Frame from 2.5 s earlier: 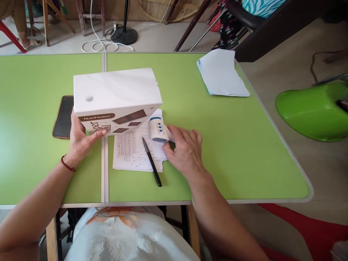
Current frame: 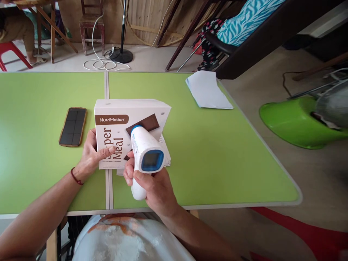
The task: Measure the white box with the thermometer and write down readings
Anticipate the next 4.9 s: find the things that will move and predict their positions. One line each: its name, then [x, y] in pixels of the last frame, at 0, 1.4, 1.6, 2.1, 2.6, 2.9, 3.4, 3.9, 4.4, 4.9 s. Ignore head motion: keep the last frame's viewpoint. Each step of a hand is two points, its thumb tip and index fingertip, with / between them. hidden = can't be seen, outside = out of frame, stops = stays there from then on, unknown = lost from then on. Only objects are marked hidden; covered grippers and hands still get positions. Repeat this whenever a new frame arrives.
white NutriMotion box: [126, 134] [124, 115] stops
white and blue infrared thermometer: [144, 159] [170, 143] stops
black pen: [154, 168] [154, 168] [154, 168] [171, 172] [174, 170] [172, 172] [170, 172] [171, 171] stops
left hand: [116, 147]/[104, 131] [105, 140]/[94, 117] [109, 148]/[98, 144] [133, 177]/[135, 174] [131, 174]/[131, 173] stops
right hand: [130, 170]/[129, 168] [162, 154]/[160, 150] [149, 160]/[147, 156] [155, 160]/[154, 154] [147, 162]/[151, 163] [145, 162]/[150, 167] stops

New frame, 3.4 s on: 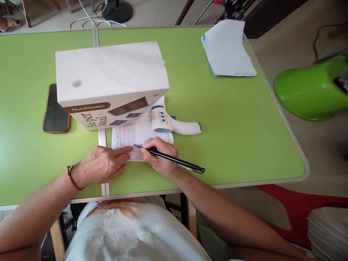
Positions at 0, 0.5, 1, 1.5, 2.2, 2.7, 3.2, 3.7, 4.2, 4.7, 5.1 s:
white NutriMotion box: [111, 88] [111, 88] [111, 88] [111, 88] [111, 88] [111, 88] [111, 88] [111, 88] [111, 88] [110, 95] [107, 115]
white and blue infrared thermometer: [172, 123] [172, 123] [172, 123] [172, 123] [172, 123] [172, 123] [172, 123] [172, 123] [168, 122] [167, 126] [226, 142]
black pen: [170, 158] [171, 157] [171, 158] [172, 157] [174, 157] [175, 157] [179, 161] [157, 154] [161, 152] stops
left hand: [124, 162]/[125, 159] [124, 162]/[124, 159] [124, 162]/[125, 159] [124, 161]/[125, 159] [124, 161]/[124, 159] [124, 162]/[124, 159] [124, 161]/[125, 159] [122, 155]/[119, 159] [91, 128]/[54, 101] [101, 126]/[73, 89] [92, 131]/[85, 104]
right hand: [141, 148]/[146, 154] [142, 148]/[148, 153] [142, 148]/[147, 154] [143, 147]/[148, 154] [144, 147]/[149, 153] [145, 147]/[149, 152] [148, 146]/[152, 151] [153, 140]/[140, 140] [171, 134]/[166, 117] [165, 132]/[170, 114] [181, 152]/[189, 140]

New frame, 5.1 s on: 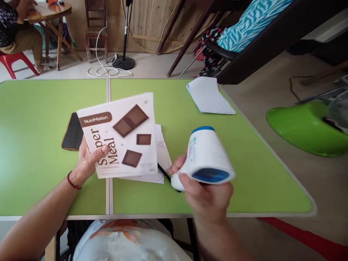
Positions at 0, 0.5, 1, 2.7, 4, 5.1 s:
white NutriMotion box: [121, 137] [130, 151] [130, 149] hidden [111, 119] [139, 127]
white and blue infrared thermometer: [202, 161] [152, 175] [148, 173] [174, 134] [162, 145] [168, 157]
black pen: [165, 173] [165, 173] [165, 173] [165, 173] [165, 173] [184, 199]
left hand: [109, 147]/[104, 128] [122, 157]/[113, 140] [121, 155]/[113, 140] unknown
right hand: [176, 169]/[183, 161] [143, 189]/[138, 187] [142, 185]/[136, 186] [169, 143]/[173, 134] [156, 153]/[158, 141] [174, 207]/[173, 192]

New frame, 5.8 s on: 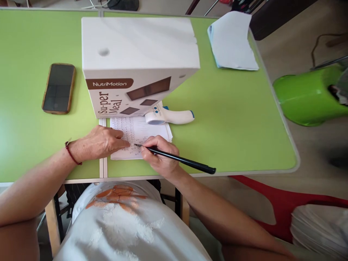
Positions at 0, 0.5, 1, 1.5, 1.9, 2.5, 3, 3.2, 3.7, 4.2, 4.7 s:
black pen: [175, 157] [171, 159] [170, 159] [171, 159] [171, 159] [171, 159] [173, 158] [173, 158] [173, 158] [182, 166] [146, 142]
left hand: [117, 142]/[120, 147] [119, 143]/[121, 148] [118, 142]/[121, 148] [118, 142]/[120, 147] [118, 143]/[120, 147] [118, 143]/[122, 147] [118, 143]/[121, 147] [117, 143]/[121, 147] [117, 143]/[121, 147] [117, 143]/[123, 146] [100, 110]/[91, 118]
right hand: [140, 147]/[144, 151] [138, 147]/[142, 153] [138, 147]/[142, 153] [139, 148]/[143, 152] [139, 147]/[144, 153] [141, 147]/[145, 154] [141, 146]/[145, 152] [141, 147]/[145, 153] [140, 146]/[145, 152] [160, 143]/[153, 142] [166, 138]/[159, 140]

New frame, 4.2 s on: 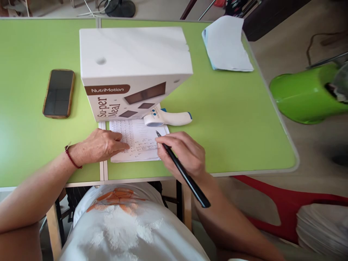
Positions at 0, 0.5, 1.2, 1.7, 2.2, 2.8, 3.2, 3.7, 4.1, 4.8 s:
white NutriMotion box: [133, 77] [133, 77] [129, 86] [115, 104] [117, 106] [117, 105] [118, 105] [118, 105] [111, 92] [74, 60]
white and blue infrared thermometer: [166, 118] [166, 118] [174, 108] hidden [146, 126] [144, 126] [142, 125] [143, 127] [208, 98] [177, 102]
black pen: [181, 168] [145, 144] [143, 142] stops
left hand: [118, 145]/[123, 148] [99, 114]/[91, 122] [113, 112]/[96, 83] [102, 109]/[94, 101] [106, 112]/[96, 102] [106, 110]/[97, 102] [107, 110]/[98, 101] [106, 111]/[98, 102] [96, 103]/[86, 89] [73, 86]/[52, 63]
right hand: [160, 145]/[153, 144] [166, 140]/[159, 141] [166, 118]/[170, 104] [136, 151]/[129, 137] [125, 142]/[127, 141] [126, 139]/[126, 144] [124, 138]/[126, 144] [123, 138]/[125, 143] [162, 134]/[161, 120] [173, 111]/[171, 99]

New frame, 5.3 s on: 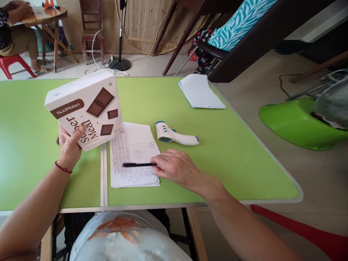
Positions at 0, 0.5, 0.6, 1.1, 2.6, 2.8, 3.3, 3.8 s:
white NutriMotion box: [89, 111] [89, 94] [98, 91] [131, 108] stops
white and blue infrared thermometer: [174, 136] [174, 136] [174, 136] [174, 136] [157, 132] [158, 134] [161, 135] [161, 135]
black pen: [141, 165] [139, 154] [142, 160] [141, 178] [163, 141] [166, 145] [163, 140] [168, 143]
stack of handwritten record sheets: [134, 154] [134, 162] [136, 168] [134, 188] [140, 183] stops
left hand: [85, 126]/[74, 110] [88, 117]/[74, 100] [95, 116]/[81, 98] [120, 125]/[111, 108] [119, 207]/[131, 201] [118, 234]/[131, 203] [139, 178]/[133, 153] unknown
right hand: [155, 162]/[157, 169] [128, 148]/[130, 142] [129, 154]/[131, 148] [127, 171]/[129, 163] [158, 138]/[158, 131] [157, 141]/[161, 135] [139, 136]/[135, 141] [137, 146]/[140, 145]

